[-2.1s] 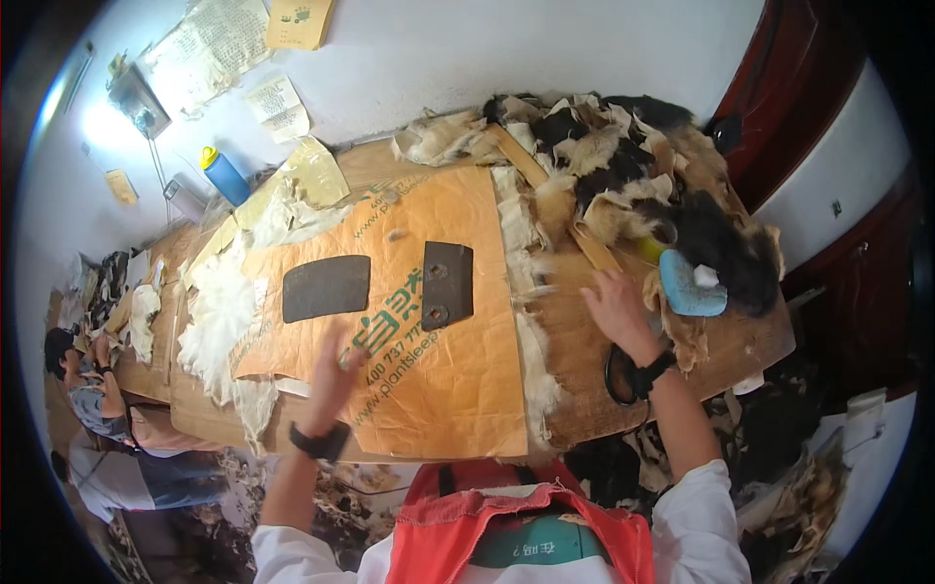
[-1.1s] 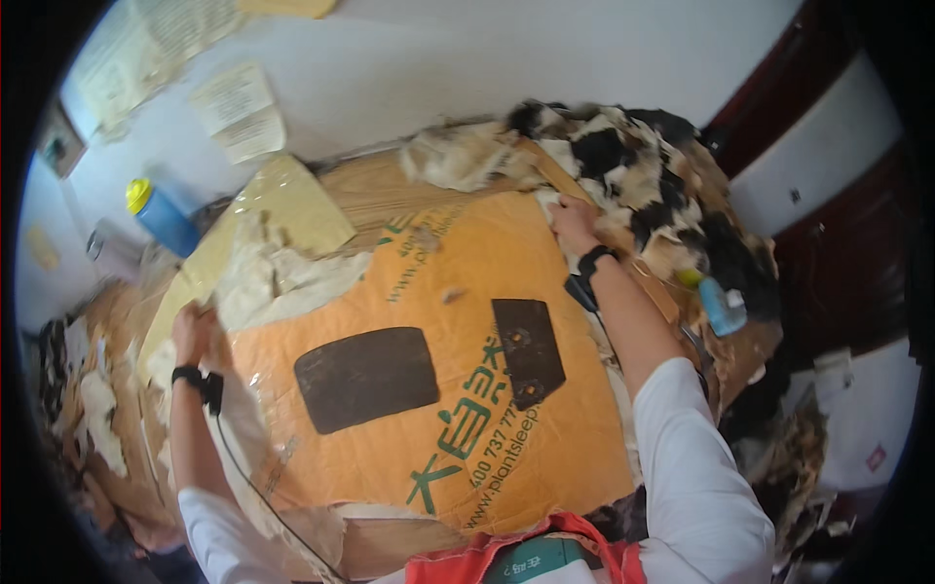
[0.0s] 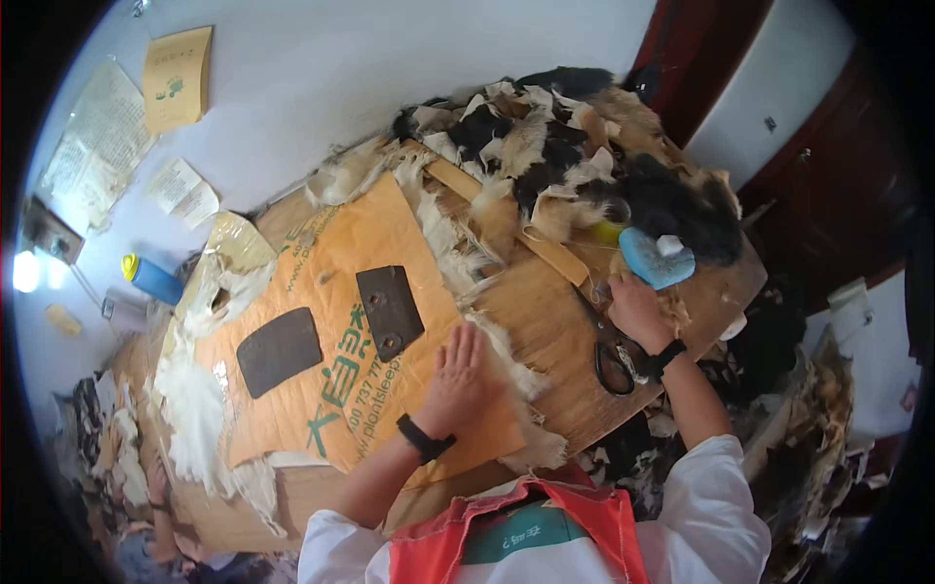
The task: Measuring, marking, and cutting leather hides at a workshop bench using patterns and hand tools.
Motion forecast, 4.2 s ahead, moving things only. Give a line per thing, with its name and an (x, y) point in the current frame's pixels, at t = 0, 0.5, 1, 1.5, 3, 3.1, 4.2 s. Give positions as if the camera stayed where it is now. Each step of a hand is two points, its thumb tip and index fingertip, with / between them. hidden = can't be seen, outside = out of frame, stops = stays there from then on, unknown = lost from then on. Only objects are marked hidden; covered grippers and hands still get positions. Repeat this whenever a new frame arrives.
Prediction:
metal leather knife with wide blade: (603, 293) (604, 289) (625, 282) (571, 322) (433, 314) stops
left hand: (495, 383)/(478, 333) (509, 393)/(491, 346) (495, 422)/(492, 415) (496, 461)/(488, 451) (456, 308)/(452, 310) stops
right hand: (618, 302)/(616, 288) (609, 297)/(608, 275) (628, 240)/(618, 248) (559, 297)/(563, 332) (469, 305)/(470, 304) stops

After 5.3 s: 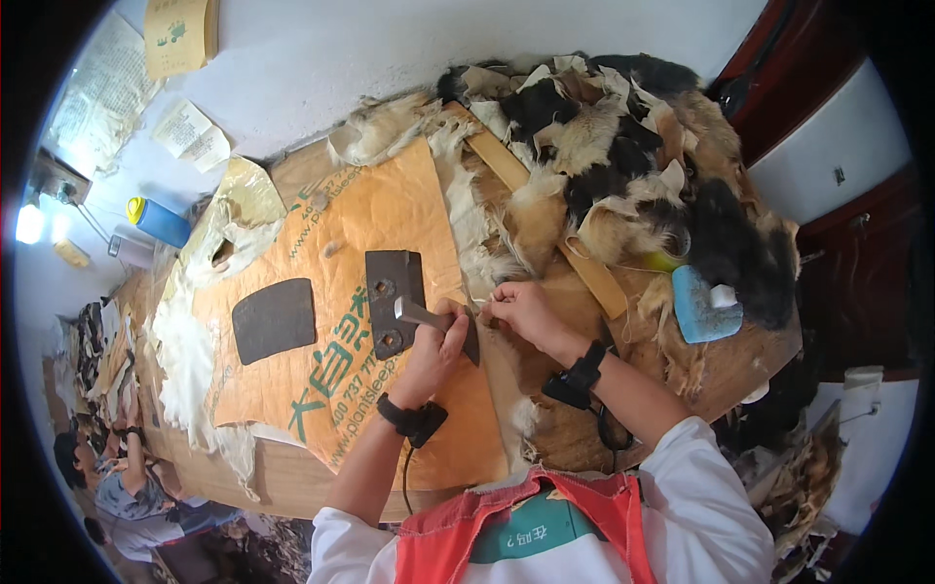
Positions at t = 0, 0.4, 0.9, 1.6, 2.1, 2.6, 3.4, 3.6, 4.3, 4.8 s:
metal leather knife with wide blade: (435, 321) (451, 320) (416, 338) (443, 335) (447, 322) (463, 389) (493, 467) (496, 471) (581, 473) (648, 400)
narrow strip of cream hide: (511, 391) (512, 391) (507, 384) (509, 390) (512, 391) (515, 407) (583, 496) (618, 484) (567, 424) (558, 393)
left hand: (464, 316)/(462, 323) (473, 310)/(472, 317) (436, 326)/(439, 336) (468, 331)/(464, 335) (475, 321)/(468, 320) (490, 391)/(485, 390) (514, 480)/(509, 476) (515, 485)/(512, 481) (540, 478)/(537, 448) (520, 430)/(513, 434)
right hand: (482, 307)/(489, 314) (481, 310)/(489, 318) (499, 292)/(500, 310) (482, 319)/(489, 322) (484, 326)/(491, 323) (502, 331)/(506, 335) (653, 443)/(639, 439) (724, 451)/(709, 454) (576, 463)/(566, 452) (643, 391)/(626, 392)

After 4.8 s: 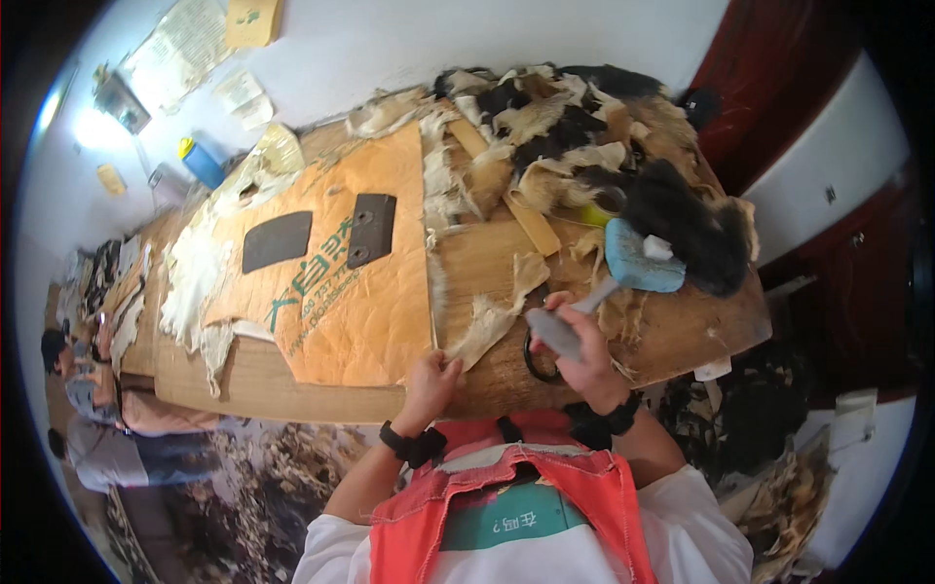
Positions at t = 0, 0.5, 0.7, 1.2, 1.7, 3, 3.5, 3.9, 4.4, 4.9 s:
metal leather knife with wide blade: (570, 318) (499, 305) (495, 313) (491, 318) (569, 269) (486, 313) (541, 269) (560, 321) (566, 319) (451, 303)
narrow strip of cream hide: (494, 318) (481, 333) (480, 337) (476, 354) (496, 315) (454, 362) (436, 369) hidden hidden hidden
left hand: (461, 358)/(456, 367) (484, 375)/(478, 361) (484, 371)/(483, 363) (475, 369)/(472, 369) (497, 322)/(496, 300) (472, 344)/(470, 346) (501, 390)/(497, 355) (436, 446)/(434, 436) (500, 394)/(490, 380) (330, 327)/(304, 307)
right hand: (564, 307)/(548, 309) (486, 310)/(482, 309) (483, 324)/(479, 317) (478, 328)/(474, 320) (555, 270)/(538, 272) (475, 326)/(472, 316) (531, 289)/(522, 273) (551, 335)/(564, 318) (564, 327)/(572, 315) (456, 309)/(451, 300)

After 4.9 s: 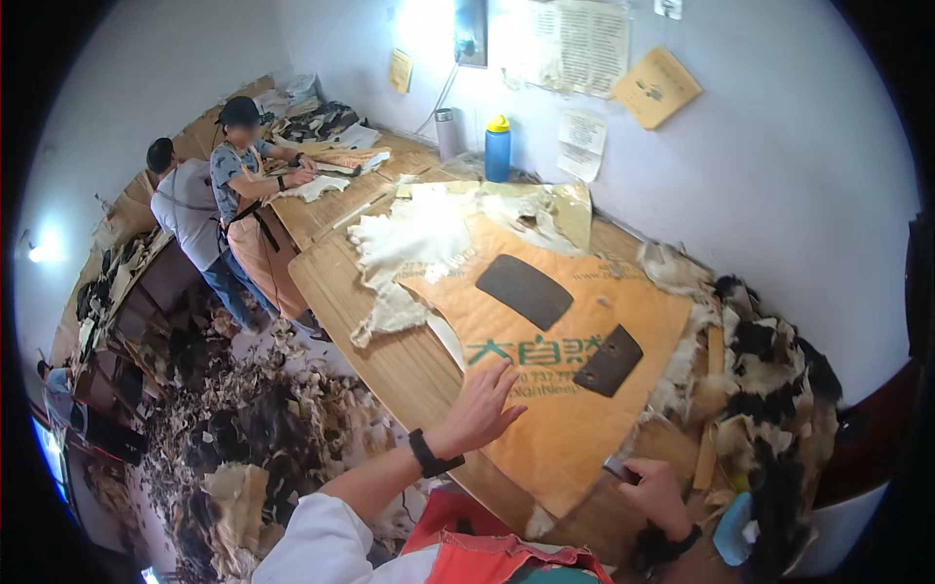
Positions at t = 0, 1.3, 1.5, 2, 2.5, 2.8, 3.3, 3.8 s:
metal leather knife with wide blade: (622, 472) (486, 186) (494, 95) (413, 201) (404, 205) (403, 202) (429, 216) (456, 232)
left hand: (520, 406)/(515, 372) (394, 227)/(394, 228) (397, 225)/(396, 225) (395, 226)/(392, 227) (393, 227)/(392, 226) (394, 221)/(393, 220) (390, 209)/(388, 212) (379, 194)/(380, 196)
right hand: (623, 479)/(623, 470) (481, 186)/(478, 195) (491, 102)/(494, 114) (404, 208)/(402, 211) (397, 212)/(397, 216) (398, 212)/(399, 216) (423, 227)/(423, 228) (444, 242)/(444, 245)

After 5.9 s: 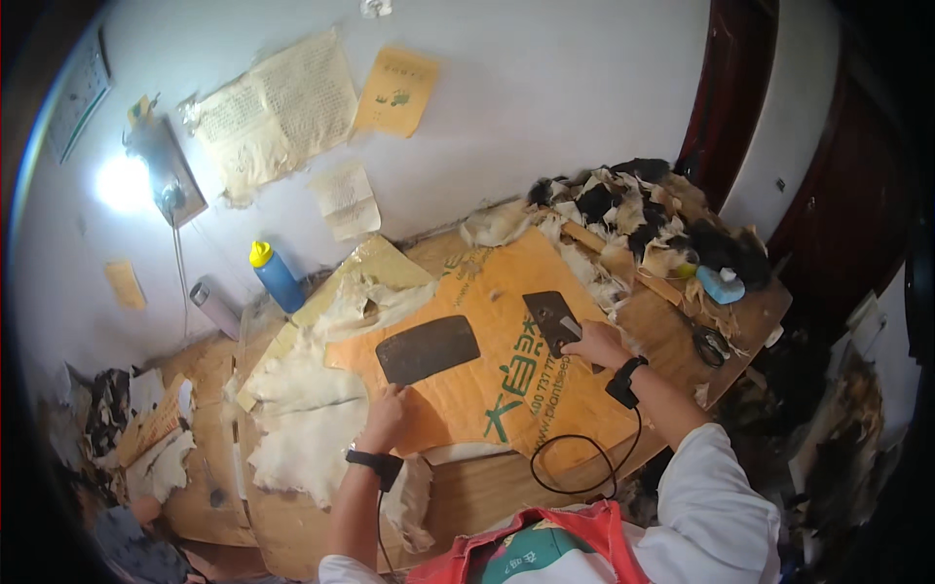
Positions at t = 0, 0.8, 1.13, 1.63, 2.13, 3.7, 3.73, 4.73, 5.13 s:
orange paper pattern with white back: (489, 358) (493, 359) (510, 355) (499, 365) (489, 317) stops
large cream hide: (314, 416) (314, 416) (314, 416) (314, 416) (314, 416) (314, 416) (314, 416) (453, 405) (451, 406)
metal leather knife with wide blade: (577, 333) (550, 311) (565, 220) (637, 384) (660, 311) (632, 342) (631, 343) (630, 362) (633, 355)
long wooden ruler: (628, 266) (628, 266) (628, 266) (628, 266) (628, 266) (533, 356) (534, 357) (537, 334) (537, 334)
dark metal weight with two holes: (554, 321) (533, 301) (546, 308) (546, 308) hidden hidden hidden hidden hidden
left hand: (417, 408)/(416, 396) (427, 395)/(421, 383) (416, 398)/(414, 400) (367, 425)/(373, 433) (357, 331)/(364, 333) (617, 416)/(592, 395) (619, 415)/(595, 393) (649, 404)/(647, 397) (649, 397)/(645, 389)
right hand: (564, 352)/(580, 339) (543, 315)/(540, 299) (558, 227)/(556, 218) (634, 392)/(644, 394) (659, 319)/(667, 320) (642, 353)/(624, 332) (641, 354)/(623, 334) (625, 376)/(612, 375) (626, 369)/(613, 370)

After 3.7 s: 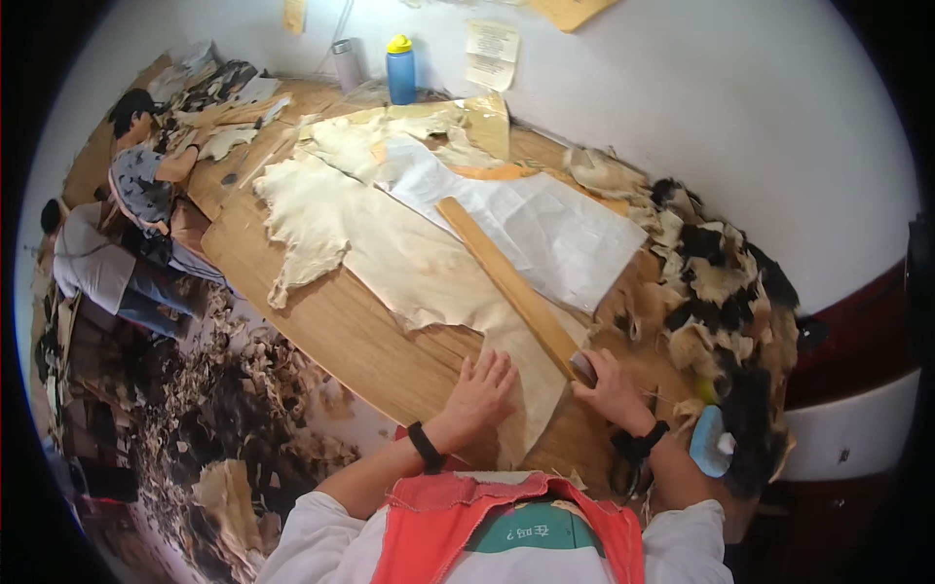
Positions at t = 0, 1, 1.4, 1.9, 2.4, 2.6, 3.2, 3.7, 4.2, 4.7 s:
large cream hide: (394, 245) (432, 247) (428, 240) (415, 242) (426, 239) (426, 237) (383, 209) (264, 141) (328, 189) (308, 147)
metal leather knife with wide blade: (583, 368) (562, 379) (571, 377) (570, 379) (568, 385) (573, 389) (528, 332) (465, 256) (456, 254) (442, 238)
long wooden ruler: (511, 289) (535, 278) stops
left hand: (507, 407)/(511, 366) (531, 429)/(536, 421) (539, 425)/(544, 414) (542, 418)/(546, 411) (542, 406)/(543, 402) (539, 406)/(540, 403) (521, 406)/(527, 403) (466, 397)/(475, 398) (443, 295)/(439, 284) (422, 298)/(426, 284)
right hand: (578, 385)/(587, 352) (544, 383)/(537, 369) (552, 379)/(543, 366) (550, 380)/(542, 366) (549, 387)/(542, 373) (550, 390)/(546, 376) (509, 338)/(506, 329) (451, 268)/(449, 262) (442, 259)/(440, 252) (425, 245)/(422, 238)

